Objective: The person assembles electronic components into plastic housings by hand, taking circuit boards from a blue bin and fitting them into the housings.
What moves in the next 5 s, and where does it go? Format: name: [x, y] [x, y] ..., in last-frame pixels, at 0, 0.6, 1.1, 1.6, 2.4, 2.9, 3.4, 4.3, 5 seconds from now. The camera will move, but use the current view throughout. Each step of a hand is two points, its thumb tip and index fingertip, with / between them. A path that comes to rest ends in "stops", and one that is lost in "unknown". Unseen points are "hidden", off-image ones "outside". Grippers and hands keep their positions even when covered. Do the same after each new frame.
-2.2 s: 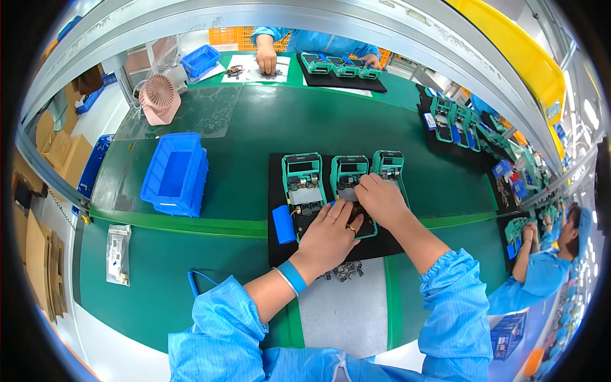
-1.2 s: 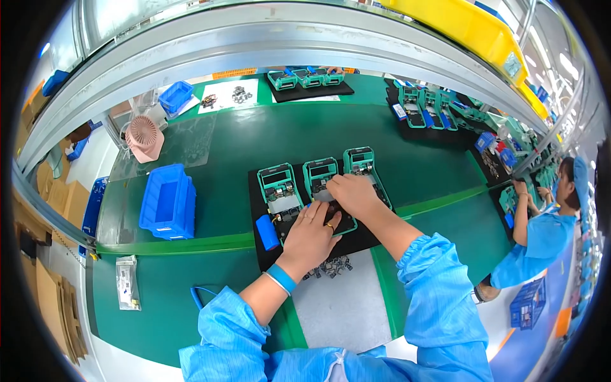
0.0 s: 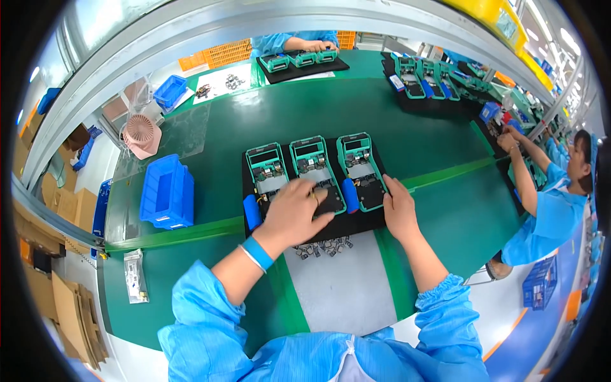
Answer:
black tray with three green housings: [315, 189] [317, 189] [317, 189] [317, 189] [317, 189] [317, 189] [354, 195] [472, 213] [472, 213]
black tray with three green housings: [302, 65] [302, 65] [302, 65] [302, 65] [302, 65] [302, 65] [302, 65] [302, 65] [310, 111]
left hand: [327, 214]/[325, 188] [306, 157]/[315, 135] [351, 207]/[349, 180] [363, 218]/[361, 200] [363, 215]/[360, 197] [266, 229]/[259, 208] [282, 225]/[282, 211] [431, 250]/[423, 229] [260, 136]/[253, 131]
right hand: [386, 196]/[386, 178] [358, 257]/[350, 247] [375, 209]/[370, 202] [372, 177]/[373, 175] [375, 171]/[376, 165] [403, 213]/[402, 205] [422, 213]/[423, 205] [475, 222]/[480, 209] [362, 125]/[375, 116]

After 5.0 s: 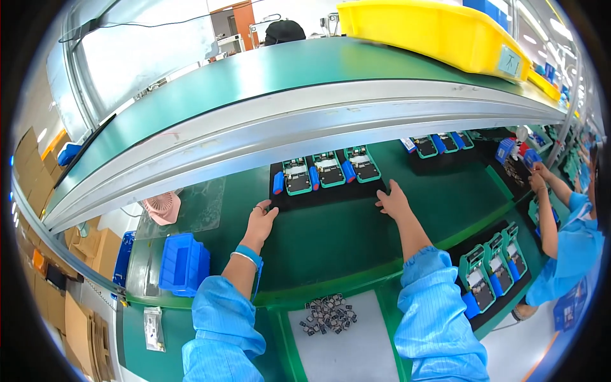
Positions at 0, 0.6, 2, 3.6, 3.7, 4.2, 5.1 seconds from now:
black tray with three green housings: [327, 179] [325, 227] [334, 262] stops
left hand: [276, 208]/[270, 202] [275, 267]/[273, 273] [301, 307]/[293, 286] [320, 299]/[312, 281] [320, 299]/[313, 281] [315, 299]/[310, 281] [343, 293]/[339, 272]
right hand: [377, 192]/[391, 180] [393, 241]/[399, 236] [359, 339]/[355, 335] [316, 253]/[313, 250] [318, 251]/[313, 247] [345, 336]/[348, 332] [360, 313]/[361, 311]

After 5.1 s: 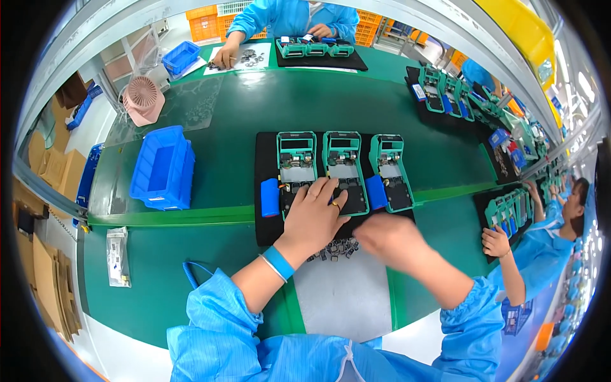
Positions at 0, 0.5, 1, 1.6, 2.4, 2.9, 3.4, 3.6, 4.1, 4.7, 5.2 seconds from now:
left hand: [345, 218]/[344, 194] [349, 220]/[347, 195] [348, 218]/[347, 193] [347, 214]/[346, 189] [339, 164]/[352, 130] [334, 164]/[347, 131] [389, 215]/[388, 183] stops
right hand: [364, 242]/[366, 239] [360, 178]/[360, 175] [358, 168]/[356, 164] [343, 260]/[345, 255] [360, 273]/[360, 269] [358, 276]/[359, 273] [410, 191]/[410, 187] [398, 180]/[399, 179] [395, 172]/[393, 168] [400, 233]/[399, 227] [381, 279]/[379, 270]

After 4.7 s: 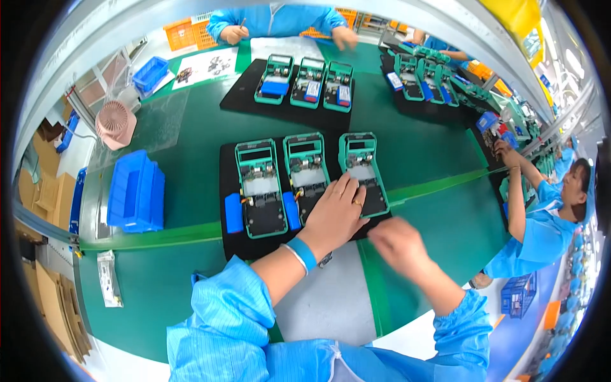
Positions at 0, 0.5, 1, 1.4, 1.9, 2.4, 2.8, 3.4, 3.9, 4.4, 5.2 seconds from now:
black tray with three green housings: [305, 193] [305, 193] [305, 193] [305, 193] [305, 193] [305, 193] [305, 193] [353, 207] [448, 242] [475, 239] [475, 239]
black tray with three green housings: [291, 93] [291, 93] [291, 93] [291, 93] [291, 93] [291, 93] [291, 93] [291, 93] [291, 93] [291, 93] [294, 123]
left hand: [364, 220]/[362, 188] [364, 219]/[361, 188] [363, 220]/[360, 188] [365, 221]/[363, 189] [365, 221]/[363, 189] [365, 221]/[363, 188] [301, 221]/[297, 184] [267, 233]/[256, 211] [408, 281]/[386, 256] [383, 223]/[378, 206] [236, 167]/[231, 167]
right hand: [377, 237]/[374, 231] [360, 286]/[357, 277] [369, 258]/[365, 253] [372, 175]/[373, 173] [375, 181]/[374, 178] [375, 169]/[373, 164] [400, 198]/[402, 196] [413, 231]/[415, 219] [480, 263]/[482, 257] [425, 203]/[429, 185] [357, 159]/[363, 151]

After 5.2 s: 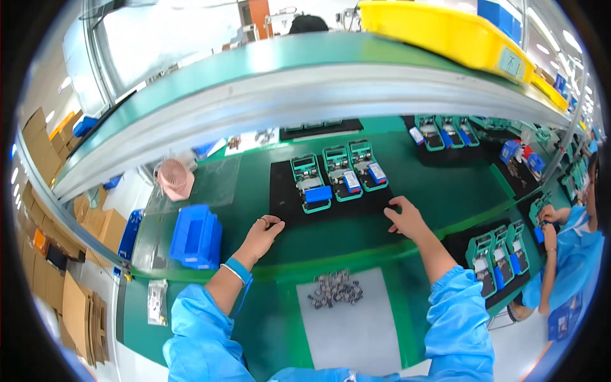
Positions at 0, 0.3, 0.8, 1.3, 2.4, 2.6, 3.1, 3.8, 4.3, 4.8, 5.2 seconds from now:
black tray with three green housings: [330, 183] [334, 224] [337, 239] stops
blue battery pack: [318, 194] [318, 194] [326, 255] [327, 254] [265, 253] stops
blue battery pack: [351, 181] [351, 181] [351, 181] [351, 181] [351, 181] [351, 181] [351, 181] [351, 181] [370, 242] [328, 240] [319, 245]
left hand: [281, 222]/[278, 222] [280, 284]/[275, 270] [314, 283]/[307, 255] [331, 257]/[321, 242] [337, 278]/[330, 257] [338, 277]/[332, 256] [336, 277]/[330, 256] [311, 275]/[307, 254] [375, 253]/[373, 224] [363, 268]/[359, 242] [360, 266]/[359, 243]
right hand: [385, 210]/[392, 203] [399, 253]/[402, 250] [362, 300]/[363, 294] [368, 307]/[367, 303] [333, 240]/[330, 237] [335, 240]/[331, 237] [330, 234]/[328, 230] [341, 306]/[340, 302] [344, 310]/[345, 307] [362, 229]/[362, 227] [365, 228]/[364, 226]

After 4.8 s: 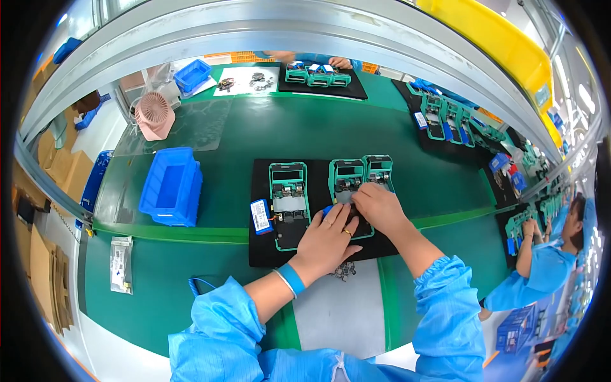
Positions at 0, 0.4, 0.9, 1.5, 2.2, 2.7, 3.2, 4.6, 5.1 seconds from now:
blue battery pack: [393, 206] [393, 206] [393, 206] [393, 206] [393, 206] [395, 207] [373, 216] hidden [367, 229]
left hand: [357, 245]/[357, 217] [352, 242]/[355, 217] [353, 241]/[356, 218] [354, 242]/[356, 218] [336, 241]/[341, 218] [388, 226]/[394, 199] [377, 223]/[373, 201] [381, 239]/[386, 213] [374, 238]/[379, 208]
right hand: [360, 203]/[360, 201] [361, 202]/[361, 200] [361, 204]/[361, 201] [363, 200]/[362, 196] [354, 269]/[356, 265] [353, 288]/[356, 281] [343, 293]/[345, 291] [385, 200]/[384, 196] [391, 204]/[394, 199]

